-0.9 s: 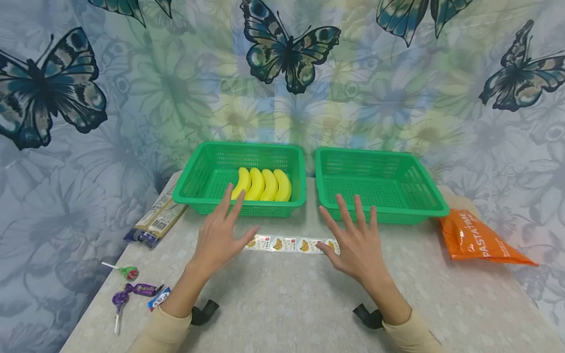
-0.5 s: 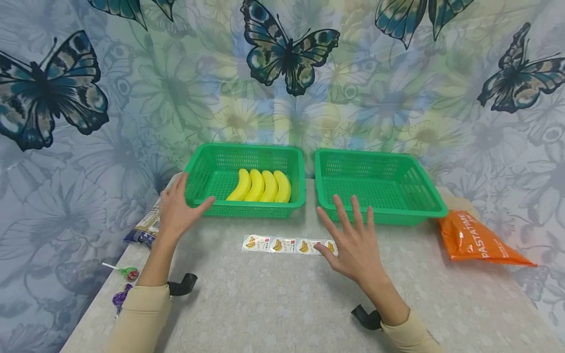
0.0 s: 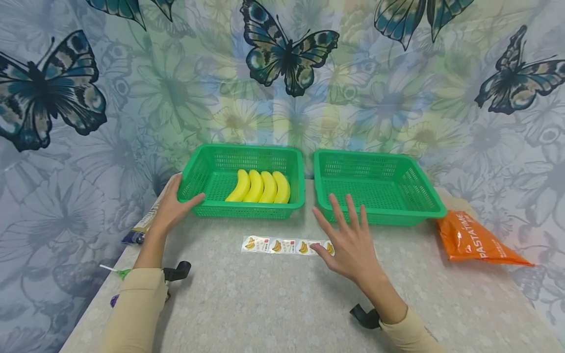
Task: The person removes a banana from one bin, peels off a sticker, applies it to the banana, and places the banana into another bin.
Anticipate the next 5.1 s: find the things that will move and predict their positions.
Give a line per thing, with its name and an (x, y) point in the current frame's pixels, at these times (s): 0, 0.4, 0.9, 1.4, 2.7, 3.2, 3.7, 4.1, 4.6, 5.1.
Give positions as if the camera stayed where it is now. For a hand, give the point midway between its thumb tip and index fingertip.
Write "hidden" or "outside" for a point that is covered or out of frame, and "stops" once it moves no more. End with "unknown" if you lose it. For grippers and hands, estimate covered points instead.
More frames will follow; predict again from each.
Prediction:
right hand: (305, 226) (295, 219) (269, 185) (247, 166) (239, 169) (232, 176) (230, 184) (230, 182) (230, 181) (231, 177)

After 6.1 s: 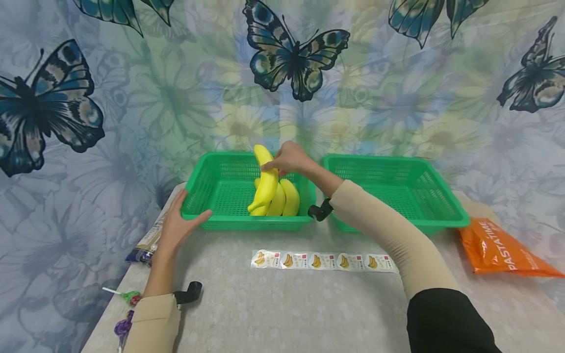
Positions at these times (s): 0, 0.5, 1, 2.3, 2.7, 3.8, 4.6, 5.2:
yellow banana: (267, 180) (295, 214) (322, 266) (342, 316) (342, 316) (342, 317) (342, 316) (344, 321)
right hand: (261, 172) (283, 202) (312, 245) (327, 292) (327, 291) (326, 292) (327, 291) (332, 280)

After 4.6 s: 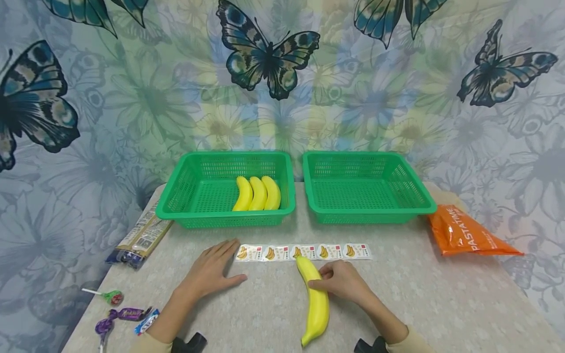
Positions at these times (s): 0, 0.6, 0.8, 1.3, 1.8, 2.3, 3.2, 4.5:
right hand: (306, 280) (310, 270) (307, 264) (267, 253) (242, 244) (238, 251) (239, 250) (247, 237)

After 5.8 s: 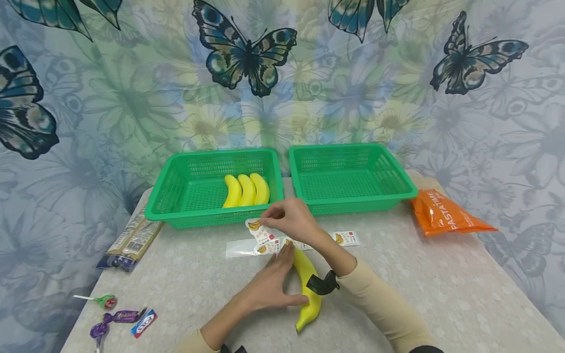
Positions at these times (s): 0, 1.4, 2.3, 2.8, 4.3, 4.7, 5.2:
white banana label sticker: (260, 230) (305, 272) (308, 280) stops
right hand: (254, 222) (301, 261) (305, 270) (305, 271) (308, 279) (307, 271) (306, 271)

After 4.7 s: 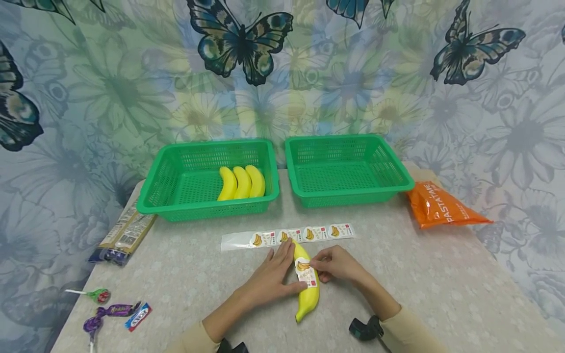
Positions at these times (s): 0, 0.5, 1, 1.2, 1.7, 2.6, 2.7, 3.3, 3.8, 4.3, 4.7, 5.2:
left hand: (293, 262) (293, 259) (292, 255) (291, 253) (288, 252) (291, 267) unknown

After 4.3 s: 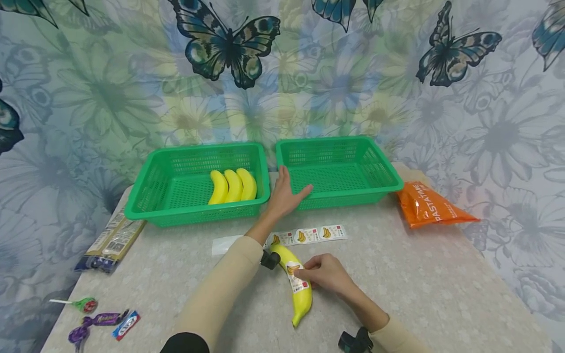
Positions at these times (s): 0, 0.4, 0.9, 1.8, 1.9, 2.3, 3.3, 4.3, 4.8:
yellow banana: (300, 282) (300, 282) (304, 278) (343, 234) (346, 222) (352, 187) (355, 162) (357, 172) (357, 173)
white banana label sticker: (298, 277) (297, 277) (302, 274) (341, 231) (344, 219) (350, 184) (353, 159) (359, 174) (359, 175)
right hand: (291, 273) (291, 272) (295, 269) (333, 226) (337, 214) (343, 179) (348, 158) (354, 173) (355, 176)

